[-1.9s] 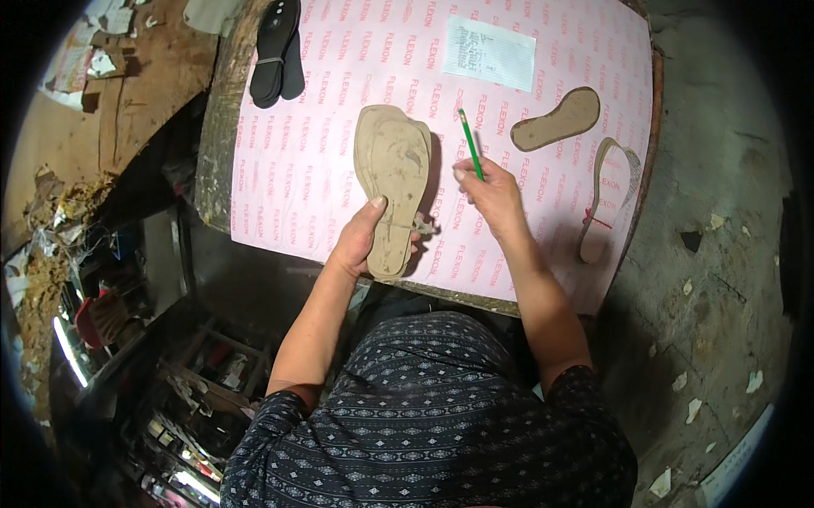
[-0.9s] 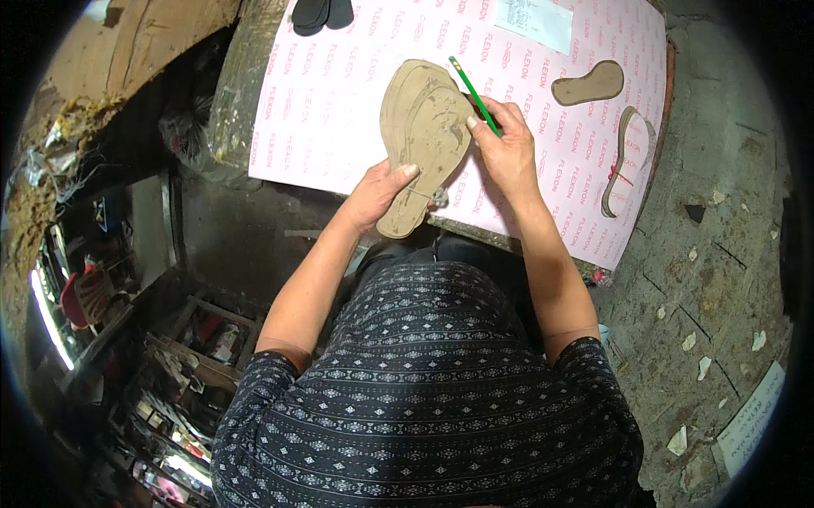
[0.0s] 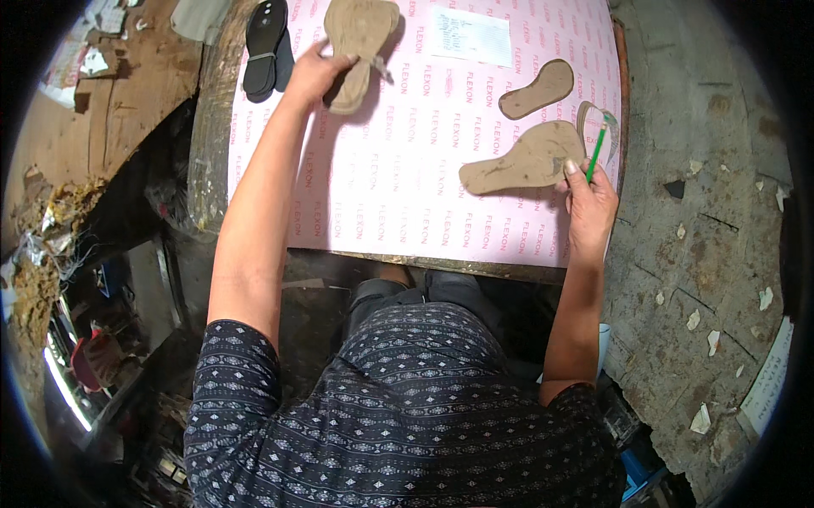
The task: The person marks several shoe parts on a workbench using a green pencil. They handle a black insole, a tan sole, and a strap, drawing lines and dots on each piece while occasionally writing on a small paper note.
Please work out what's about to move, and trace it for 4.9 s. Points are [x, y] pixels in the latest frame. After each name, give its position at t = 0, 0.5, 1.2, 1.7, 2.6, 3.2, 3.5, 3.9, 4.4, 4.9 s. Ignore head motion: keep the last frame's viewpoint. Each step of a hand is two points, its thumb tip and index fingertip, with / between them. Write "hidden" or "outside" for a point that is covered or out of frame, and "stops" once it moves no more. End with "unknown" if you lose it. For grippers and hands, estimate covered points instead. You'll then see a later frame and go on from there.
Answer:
green pencil: [596, 150] [451, 238] [479, 133] [472, 133] [495, 124] [434, 131] [469, 90] [523, 165] [493, 262] [482, 260]
tan cardboard sole template: [525, 163] [463, 182] [472, 196] [466, 195] [469, 174] [451, 205] [471, 162] [482, 174] [494, 160] [499, 145]
tied bundle of tan sole templates: [357, 48] [371, 63] stops
left hand: [354, 55]/[334, 45] [377, 235]/[379, 224] [459, 257]/[445, 232] [454, 252]/[439, 228] [473, 216]/[466, 203] [485, 216]/[470, 191] [481, 204]/[470, 174] [464, 205]/[482, 168] [507, 204]/[508, 176] [498, 202]/[505, 172]
right hand: [569, 160]/[566, 156] [480, 242]/[468, 231] [477, 164]/[482, 133] [470, 163]/[474, 131] [478, 131]/[482, 120] [439, 157]/[442, 156] [463, 98]/[465, 99] [509, 165]/[509, 158] [475, 229]/[483, 216] [474, 241]/[480, 231]

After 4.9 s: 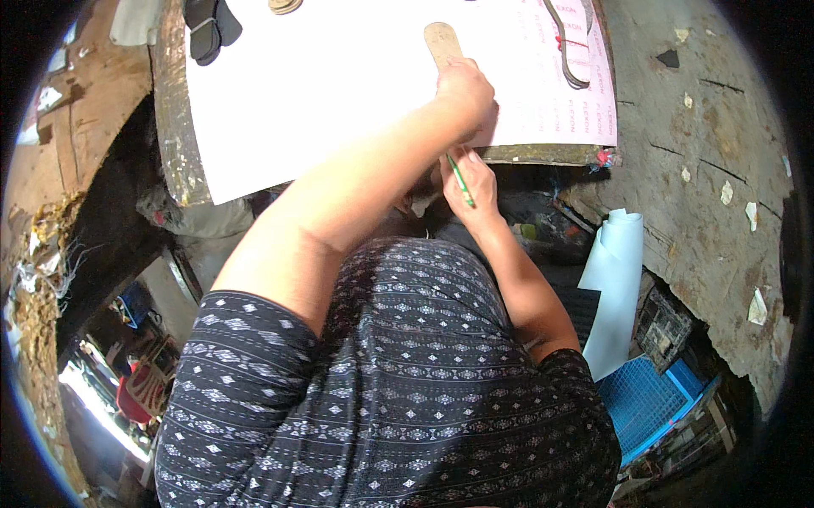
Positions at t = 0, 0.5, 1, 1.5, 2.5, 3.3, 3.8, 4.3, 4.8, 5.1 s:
green pencil: [460, 180] [468, 101] [534, 40] [498, 31] [452, 64] [446, 65] [452, 56] [415, 65] [503, 60] [535, 171]
tan cardboard sole template: [448, 57] [419, 86] [421, 118] [476, 90] [461, 122] [458, 125] [455, 116] [451, 103] [465, 100] [472, 93]
stack of pink insoles tied with red band: [571, 36] [571, 36] [533, 30] outside stops
left hand: [466, 115]/[465, 84] [417, 126]/[422, 103] [429, 164]/[405, 119] [448, 132]/[431, 121] [472, 188]/[448, 167] [468, 188]/[444, 168] [486, 140]/[470, 119] [478, 133]/[462, 108] [468, 139]/[466, 97] [477, 137]/[479, 94]
right hand: [444, 160]/[449, 148] [457, 112]/[456, 111] [514, 59]/[544, 62] [473, 62]/[471, 59] [460, 91]/[455, 64] [454, 92]/[448, 64] [434, 37]/[437, 57] [413, 77]/[415, 75] [490, 66]/[487, 62] [511, 172]/[510, 168]

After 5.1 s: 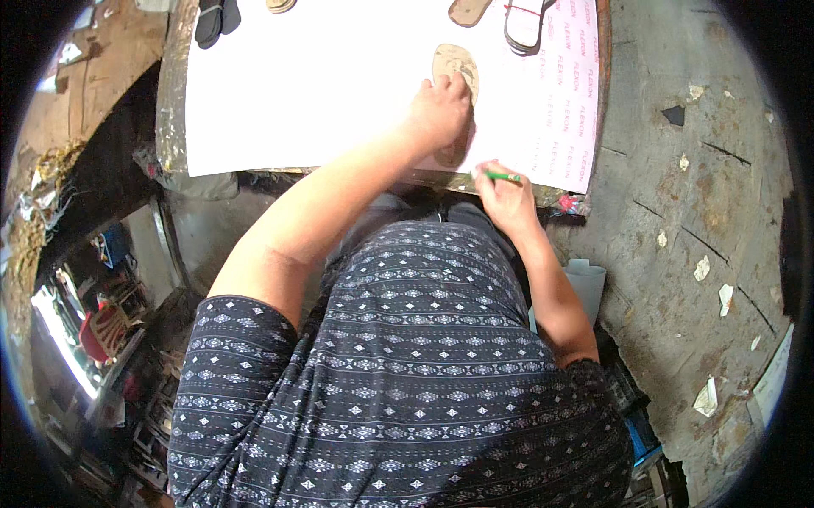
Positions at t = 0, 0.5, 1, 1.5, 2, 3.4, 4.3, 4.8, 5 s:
green pencil: [500, 177] [443, 125] [469, 191] [439, 138] [465, 9] [463, 88] [483, 93] [400, 116] [417, 106]
tan cardboard sole template: [455, 86] [444, 95] [440, 87] [397, 92] [376, 106] [412, 137] [412, 116] stops
stack of pink insoles tied with red band: [525, 20] [525, 20] [525, 20] [525, 20] outside outside stops
left hand: [450, 131]/[461, 89] [476, 146]/[471, 108] [455, 132]/[457, 98] [417, 117]/[415, 95] [412, 154]/[383, 125] [496, 505]/[605, 491] [399, 190]/[394, 185] [365, 183]/[357, 157] [359, 178]/[354, 159]
right hand: [475, 174]/[476, 169] [432, 159]/[444, 138] [451, 186]/[451, 180] [423, 151]/[433, 155] [471, 30]/[469, 21] [438, 73]/[444, 93] [459, 106]/[459, 101] [374, 134]/[383, 132] [394, 126]/[404, 130]

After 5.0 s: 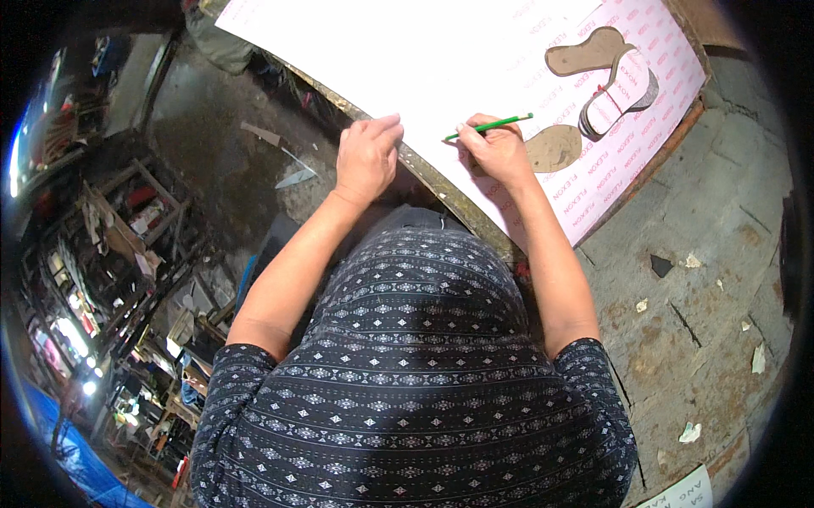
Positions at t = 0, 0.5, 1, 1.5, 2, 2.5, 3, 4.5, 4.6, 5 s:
green pencil: [488, 126] [563, 120] [552, 131] [549, 130] [532, 136] [534, 137] [535, 135] [534, 130] [528, 128] [504, 114]
left hand: [389, 146]/[399, 127] [402, 63]/[397, 42] [394, 59]/[396, 44] [392, 59]/[395, 43] [394, 57]/[396, 43] [390, 59]/[392, 43] [390, 58]/[391, 42] [396, 61]/[397, 44] stops
right hand: [457, 127]/[459, 135] [531, 106]/[530, 111] [517, 114]/[515, 123] [513, 122]/[514, 135] [496, 128]/[499, 137] [500, 127]/[500, 134] [500, 126]/[501, 134] [498, 116]/[495, 122] [491, 114]/[487, 120] [464, 102]/[468, 109]

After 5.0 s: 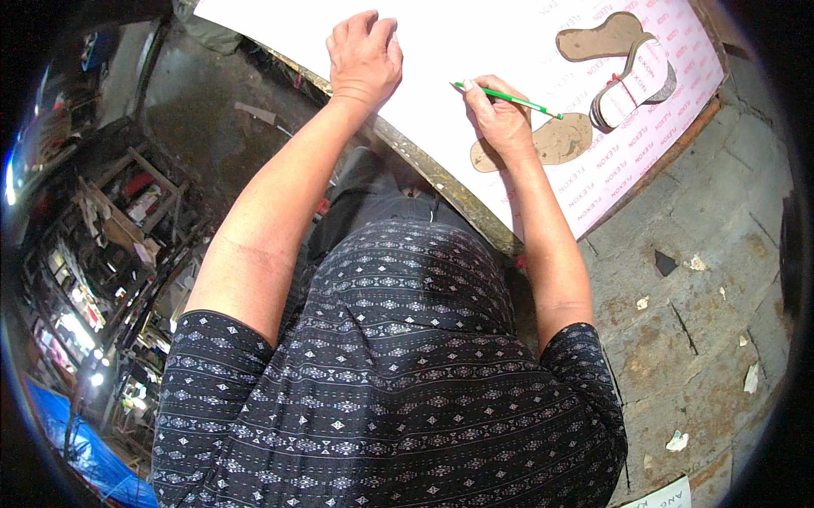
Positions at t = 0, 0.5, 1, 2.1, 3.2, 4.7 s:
green pencil: [507, 99] [513, 100] [513, 100] [518, 99] [529, 97] [644, 134]
left hand: [393, 41]/[395, 23] [394, 43]/[393, 23] [393, 42]/[395, 23] [392, 43]/[393, 24] [391, 44]/[392, 25] [359, 162]/[359, 153]
right hand: [465, 85]/[468, 93] [473, 85]/[472, 94] [472, 84]/[471, 92] [479, 83]/[476, 94] [494, 78]/[490, 82] [612, 132]/[618, 139]

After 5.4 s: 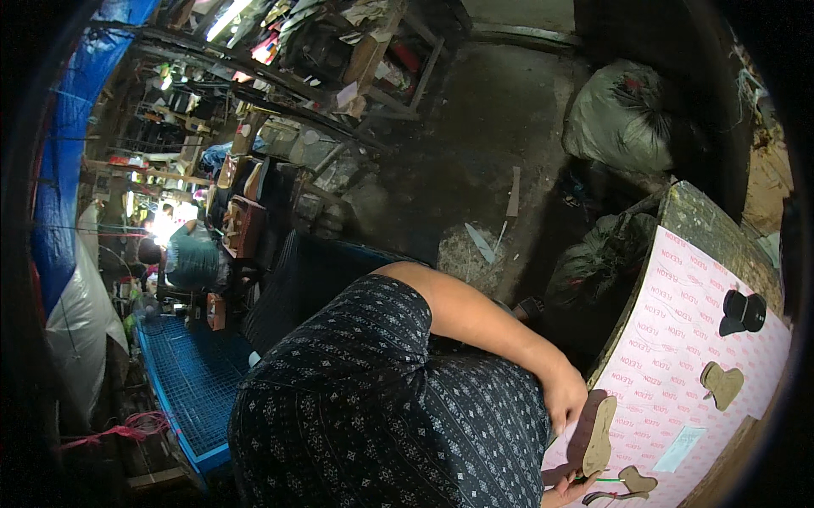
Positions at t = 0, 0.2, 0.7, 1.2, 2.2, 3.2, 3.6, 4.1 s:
green pencil: [605, 480] [601, 466] [616, 444] [602, 471] [523, 493] [487, 491] [487, 490] [494, 504]
tan cardboard sole template: [599, 437] [597, 426] [608, 410] [598, 430] [541, 445] [515, 453] [514, 450] [522, 460]
large pink Flexon sheet: [680, 387] [680, 387] [680, 387] [680, 387] [680, 387] [634, 387] [632, 383] [636, 366]
left hand: [553, 440]/[552, 429] [525, 494]/[522, 475] outside outside outside [648, 288]/[640, 290] [642, 247]/[634, 250] [647, 225]/[643, 224]
right hand: [578, 481]/[595, 477] [571, 477]/[590, 475] [589, 444]/[598, 445] [588, 459]/[589, 457] [519, 480]/[517, 479] [489, 482]/[487, 480] [486, 478]/[484, 477] [495, 493]/[495, 494]

